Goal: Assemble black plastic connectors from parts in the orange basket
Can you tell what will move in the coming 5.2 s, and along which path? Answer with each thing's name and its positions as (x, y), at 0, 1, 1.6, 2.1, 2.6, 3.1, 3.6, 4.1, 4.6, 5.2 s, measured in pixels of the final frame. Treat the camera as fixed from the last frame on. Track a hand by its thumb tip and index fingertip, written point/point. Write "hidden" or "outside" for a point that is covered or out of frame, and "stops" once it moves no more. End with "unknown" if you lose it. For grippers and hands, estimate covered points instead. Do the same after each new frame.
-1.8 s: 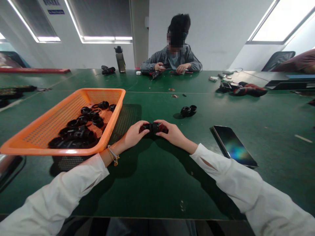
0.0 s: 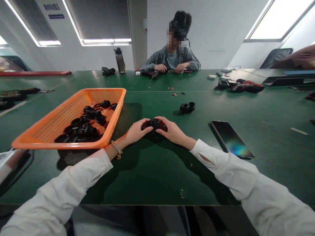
right hand: (157, 130)/(153, 119) (156, 133)/(152, 123) (156, 134)/(152, 123) (156, 133)/(153, 127) stops

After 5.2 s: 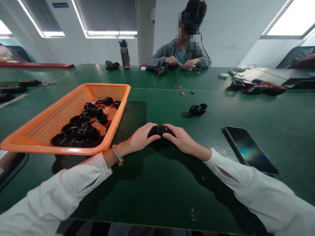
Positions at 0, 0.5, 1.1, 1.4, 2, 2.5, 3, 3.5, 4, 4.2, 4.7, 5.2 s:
right hand: (162, 133)/(159, 129) (161, 132)/(159, 132) (162, 136)/(158, 125) (161, 136)/(159, 128) (162, 134)/(158, 129) (161, 132)/(162, 135) (161, 128)/(165, 137) (160, 135)/(157, 122) (158, 139)/(157, 127) (157, 139)/(157, 129) (160, 133)/(158, 128) (160, 130)/(159, 133)

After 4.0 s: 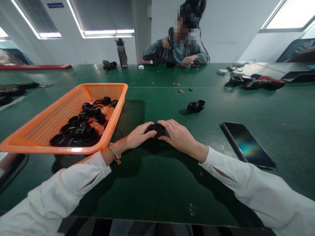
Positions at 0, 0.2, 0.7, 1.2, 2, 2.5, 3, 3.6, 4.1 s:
left hand: (157, 132)/(156, 131) (158, 132)/(156, 132) (159, 133)/(157, 129) (158, 134)/(157, 129) (159, 134)/(157, 128) (157, 129)/(156, 128) (157, 131)/(156, 130) (158, 132)/(157, 128) (158, 132)/(158, 125)
right hand: (157, 137)/(155, 125) (156, 137)/(156, 127) (159, 131)/(157, 126) (159, 128)/(157, 131) (160, 123)/(159, 135) (158, 133)/(155, 122) stops

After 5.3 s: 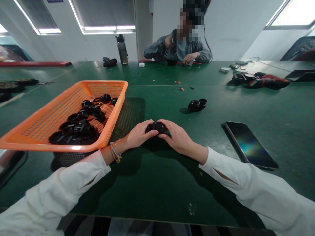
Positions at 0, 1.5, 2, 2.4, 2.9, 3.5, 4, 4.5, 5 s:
left hand: (160, 130)/(154, 131) (158, 131)/(157, 124) (158, 131)/(157, 124) (158, 129)/(157, 126) (157, 129)/(156, 126) (157, 131)/(157, 126) (160, 136)/(159, 128) (159, 131)/(158, 124) (159, 128)/(157, 127)
right hand: (159, 134)/(155, 125) (161, 131)/(157, 122) (160, 127)/(157, 126) (159, 132)/(155, 120) (159, 132)/(155, 122) (159, 129)/(157, 127) (160, 126)/(161, 137) (158, 132)/(155, 123) (157, 136)/(154, 124)

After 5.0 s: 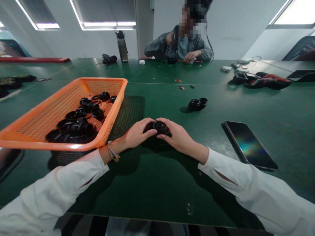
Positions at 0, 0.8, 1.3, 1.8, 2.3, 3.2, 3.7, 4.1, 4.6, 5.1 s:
black plastic connector assembly: (157, 127) (156, 128) (156, 129) (155, 126) (155, 127) (157, 125) (156, 125) (157, 128) (158, 127) (171, 114)
left hand: (159, 127)/(156, 126) (148, 118)/(149, 127) (148, 119)/(149, 128) (148, 117)/(151, 127) (149, 119)/(149, 126) (150, 118)/(150, 128) (149, 117)/(151, 127) (149, 118)/(152, 128) (150, 119)/(152, 129) (153, 119)/(155, 117)
right hand: (157, 135)/(153, 122) (154, 133)/(153, 126) (154, 130)/(155, 134) (155, 132)/(151, 120) (153, 131)/(154, 123) (155, 126)/(155, 129) (156, 131)/(153, 120) (155, 132)/(154, 124) (155, 128)/(154, 127) (167, 118)/(169, 110)

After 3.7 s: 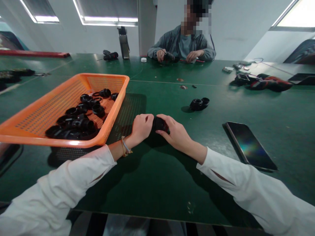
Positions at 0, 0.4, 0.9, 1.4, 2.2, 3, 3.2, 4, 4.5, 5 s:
black plastic connector assembly: (157, 124) (158, 126) (159, 126) (172, 113) (195, 105) (201, 101) stops
left hand: (150, 116)/(152, 125) (151, 116)/(153, 126) (151, 117)/(153, 127) (154, 118)/(156, 116) (158, 123)/(159, 119) (117, 93)/(111, 99) (107, 112)/(106, 108) (96, 93)/(81, 91) unknown
right hand: (157, 130)/(154, 118) (156, 131)/(155, 123) (157, 127)/(155, 126) (168, 117)/(171, 109) (188, 106)/(194, 102) (197, 103)/(203, 96) (195, 104)/(199, 96) (191, 107)/(193, 99) (190, 109)/(190, 102) (188, 110)/(186, 104)

